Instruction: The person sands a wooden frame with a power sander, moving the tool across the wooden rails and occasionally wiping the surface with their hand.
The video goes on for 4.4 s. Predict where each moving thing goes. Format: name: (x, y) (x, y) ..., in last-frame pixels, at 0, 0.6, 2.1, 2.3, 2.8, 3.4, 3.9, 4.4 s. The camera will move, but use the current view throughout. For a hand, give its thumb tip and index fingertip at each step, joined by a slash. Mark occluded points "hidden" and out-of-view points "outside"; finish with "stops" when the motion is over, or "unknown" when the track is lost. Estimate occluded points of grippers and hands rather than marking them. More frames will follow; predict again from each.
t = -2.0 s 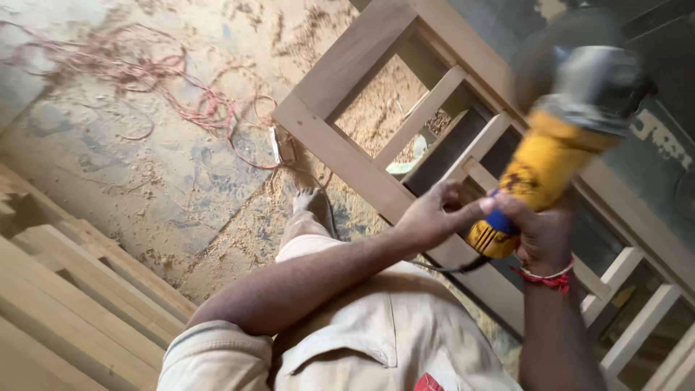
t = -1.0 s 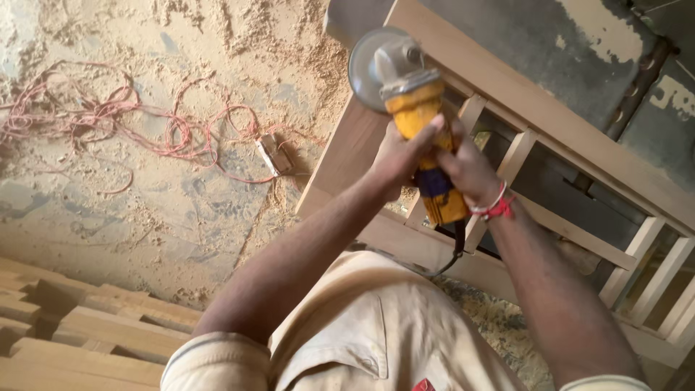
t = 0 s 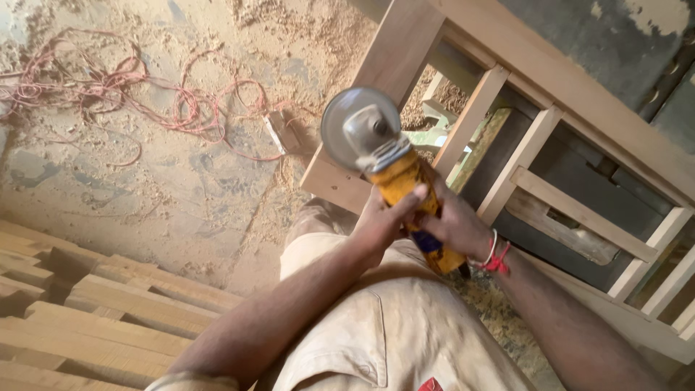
yellow angle grinder sander: (395, 174) (411, 118) (607, 220) (653, 245) (634, 220) (475, 51) (428, 153) (390, 211)
left hand: (420, 193)/(417, 184) (436, 127)/(430, 128) (638, 242)/(613, 238) (684, 268)/(654, 260) (666, 238)/(631, 227) (503, 61)/(497, 70) (453, 169)/(443, 158) (413, 235)/(403, 217)
right hand: (407, 218)/(412, 161) (424, 165)/(438, 113) (607, 254)/(609, 225) (658, 278)/(655, 247) (633, 253)/(641, 222) (476, 95)/(478, 64) (430, 201)/(433, 161) (399, 266)/(418, 206)

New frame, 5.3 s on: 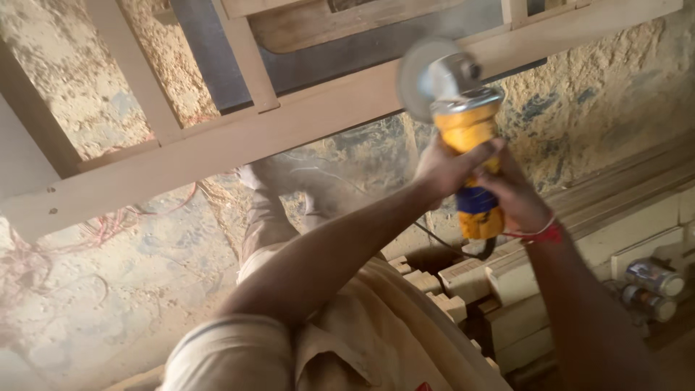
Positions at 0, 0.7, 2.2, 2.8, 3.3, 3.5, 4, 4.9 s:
yellow angle grinder sander: (467, 130) (239, 176) (456, 135) (370, 124) (97, 154) (40, 151) outside (72, 174)
left hand: (494, 145)/(474, 138) (253, 184)/(261, 171) (349, 204)/(340, 157) (137, 188)/(26, 145) (99, 158)/(136, 143) (35, 153)/(77, 134) outside (72, 180)/(100, 161)
right hand: (474, 166)/(470, 126) (264, 219)/(255, 153) (446, 188)/(452, 141) (373, 169)/(377, 123) (131, 197)/(127, 127) (76, 181)/(64, 118) outside (96, 209)/(92, 135)

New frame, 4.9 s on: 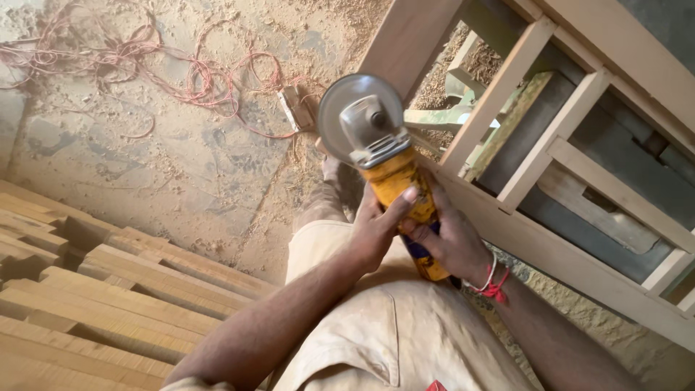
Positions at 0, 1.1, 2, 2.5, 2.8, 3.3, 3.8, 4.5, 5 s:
yellow angle grinder sander: (391, 176) (580, 303) (393, 189) (479, 269) (524, 306) (600, 358) (638, 362) (605, 323) (624, 324)
left hand: (407, 193)/(398, 173) (376, 181)/(356, 90) (415, 216)/(399, 192) (499, 299)/(485, 267) (547, 343)/(528, 305) outside/(594, 363) outside/(621, 365) (611, 345)/(582, 321) (638, 345)/(602, 318)
right hand: (404, 223)/(423, 163) (567, 328)/(576, 301) (400, 241)/(426, 183) (476, 312)/(508, 264) (516, 348)/(548, 307) outside/(609, 364) outside/(637, 368) (616, 370)/(609, 339) (623, 355)/(623, 337)

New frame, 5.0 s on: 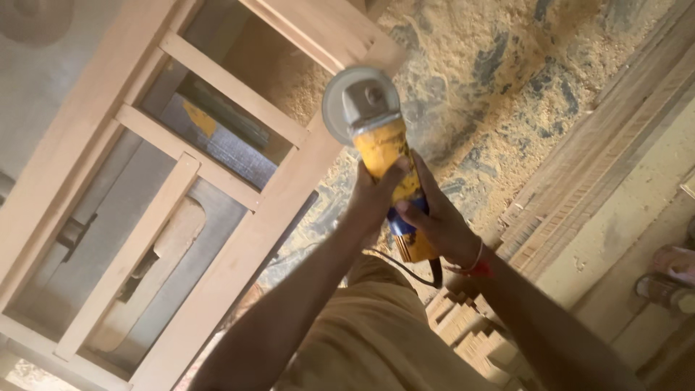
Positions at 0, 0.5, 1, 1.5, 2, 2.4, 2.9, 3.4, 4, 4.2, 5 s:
yellow angle grinder sander: (382, 152) (397, 127) (347, 184) (309, 224) (246, 295) (190, 349) outside outside (284, 256) (353, 214) (363, 36)
left hand: (408, 152)/(399, 142) (418, 136)/(400, 136) (368, 192)/(359, 179) (327, 236)/(324, 216) (255, 311)/(262, 278) (199, 363)/(212, 325) outside outside (293, 279)/(291, 242) (377, 235)/(366, 202) (392, 36)/(374, 49)
right hand: (395, 202)/(411, 145) (414, 179)/(422, 124) (375, 234)/(379, 172) (340, 271)/(340, 209) (280, 337)/(271, 276) (223, 389)/(200, 339) outside outside (319, 299)/(309, 240) (382, 264)/(377, 203) (376, 91)/(381, 23)

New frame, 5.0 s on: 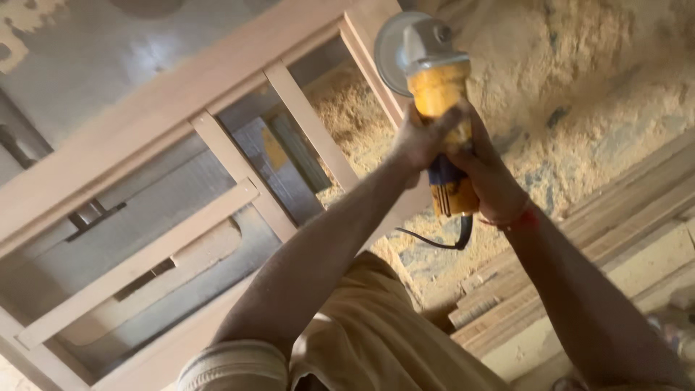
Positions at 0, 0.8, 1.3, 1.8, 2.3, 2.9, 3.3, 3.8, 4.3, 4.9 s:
yellow angle grinder sander: (439, 100) (433, 137) (429, 227) (449, 186) (375, 217) (219, 285) (103, 355) outside (266, 273) (450, 188)
left hand: (462, 107)/(432, 108) (464, 147)/(440, 136) (456, 244)/(447, 219) (474, 203)/(454, 185) (400, 230)/(385, 210) (228, 296)/(238, 268) (105, 367)/(133, 332) outside (272, 299)/(286, 260) (471, 214)/(444, 189)
right hand: (449, 146)/(457, 96) (454, 189)/(454, 138) (442, 275)/(450, 225) (459, 237)/(468, 189) (401, 266)/(400, 210) (243, 327)/(238, 271) (132, 388)/(117, 336) outside/(27, 390) (294, 317)/(291, 258) (450, 249)/(464, 195)

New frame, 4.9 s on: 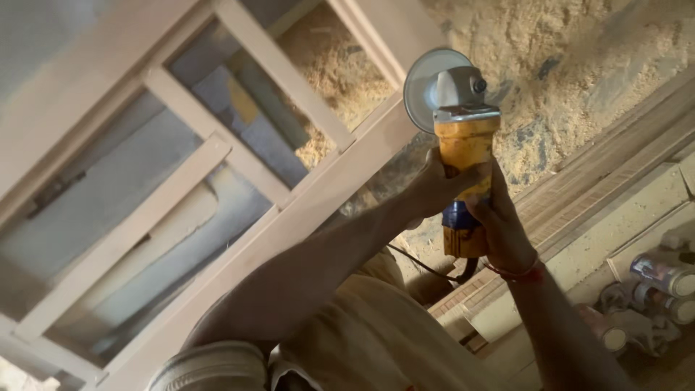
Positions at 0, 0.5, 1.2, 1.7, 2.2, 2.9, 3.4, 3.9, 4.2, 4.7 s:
yellow angle grinder sander: (464, 146) (413, 34) outside (206, 119) (49, 234) (181, 115) outside (470, 7) (518, 121) (478, 162)
left hand: (485, 167)/(454, 152) (437, 37)/(406, 52) outside/(318, 9) (216, 121)/(222, 117) (57, 237)/(71, 223) (191, 117)/(203, 112) outside (509, 12)/(468, 23) (560, 138)/(517, 121) (506, 180)/(486, 156)
right hand: (469, 198)/(477, 151) (428, 78)/(433, 37) (344, 41)/outside (246, 157)/(229, 103) (101, 253)/(67, 208) (234, 149)/(207, 97) outside (502, 47)/outside (545, 169)/(533, 129) (491, 215)/(493, 170)

